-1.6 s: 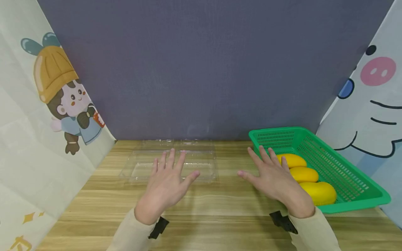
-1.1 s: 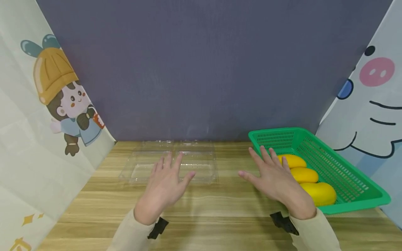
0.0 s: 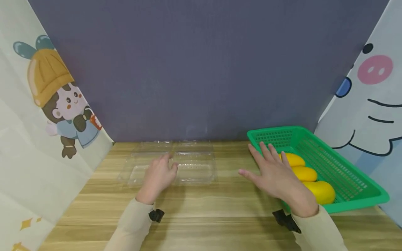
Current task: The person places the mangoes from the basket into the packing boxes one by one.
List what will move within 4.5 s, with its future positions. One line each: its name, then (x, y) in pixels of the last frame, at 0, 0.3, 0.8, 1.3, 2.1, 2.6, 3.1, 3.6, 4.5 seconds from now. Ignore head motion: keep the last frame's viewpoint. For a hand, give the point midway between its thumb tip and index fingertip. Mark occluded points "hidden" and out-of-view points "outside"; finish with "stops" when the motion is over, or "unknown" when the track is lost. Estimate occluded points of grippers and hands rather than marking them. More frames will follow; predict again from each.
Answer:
clear plastic clamshell box: (195, 166) (195, 166) (195, 166) (196, 166) (199, 165) (202, 165) stops
left hand: (175, 160) (176, 164) (174, 173) (173, 175) (175, 176) (177, 176) stops
right hand: (247, 157) (250, 151) (261, 141) (270, 137) (282, 138) (285, 137) (284, 135) (288, 134) (286, 145)

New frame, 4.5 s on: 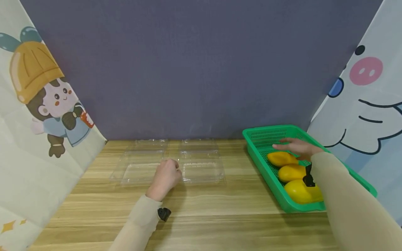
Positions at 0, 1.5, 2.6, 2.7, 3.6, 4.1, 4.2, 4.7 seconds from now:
yellow mango: (283, 159) (276, 157) (273, 150) (274, 149) (275, 127) (276, 120) (269, 122) (231, 171)
right hand: (280, 144) (281, 157) (280, 150) (280, 148) (285, 129) (290, 120) (289, 120) (263, 128)

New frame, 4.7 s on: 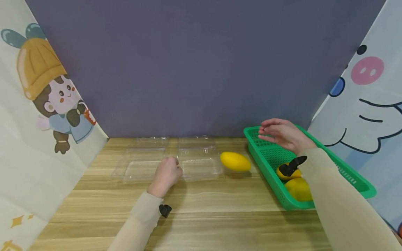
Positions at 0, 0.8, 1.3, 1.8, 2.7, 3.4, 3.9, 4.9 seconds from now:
yellow mango: (236, 162) (236, 162) (236, 162) (236, 162) (236, 162) (236, 162) (237, 171) (237, 168)
right hand: (265, 126) (252, 125) (248, 132) (241, 138) (232, 154) (231, 161) (232, 164) (236, 168)

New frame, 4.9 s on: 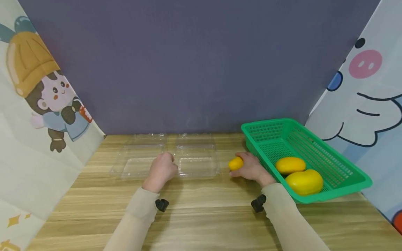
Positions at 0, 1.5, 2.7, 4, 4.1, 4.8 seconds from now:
yellow mango: (238, 164) (235, 144) (210, 139) (193, 161) (191, 164) (189, 164)
right hand: (235, 164) (233, 147) (208, 144) (192, 165) (191, 166) (191, 161)

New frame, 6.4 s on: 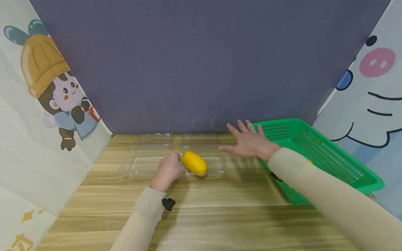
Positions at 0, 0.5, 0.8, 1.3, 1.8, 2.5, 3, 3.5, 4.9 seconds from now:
yellow mango: (297, 166) (297, 166) (297, 166) (297, 166) (297, 166) (296, 166) (296, 164) (296, 158) (274, 135)

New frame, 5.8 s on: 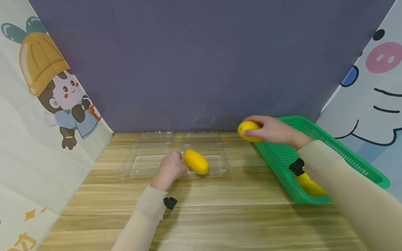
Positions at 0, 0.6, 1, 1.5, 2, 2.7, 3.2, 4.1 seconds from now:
yellow mango: (251, 131) (228, 133) (217, 139) (211, 145) (206, 150) (206, 154) (214, 160) (214, 160)
right hand: (245, 128) (222, 130) (212, 136) (206, 141) (200, 146) (201, 148) (208, 146) (215, 138)

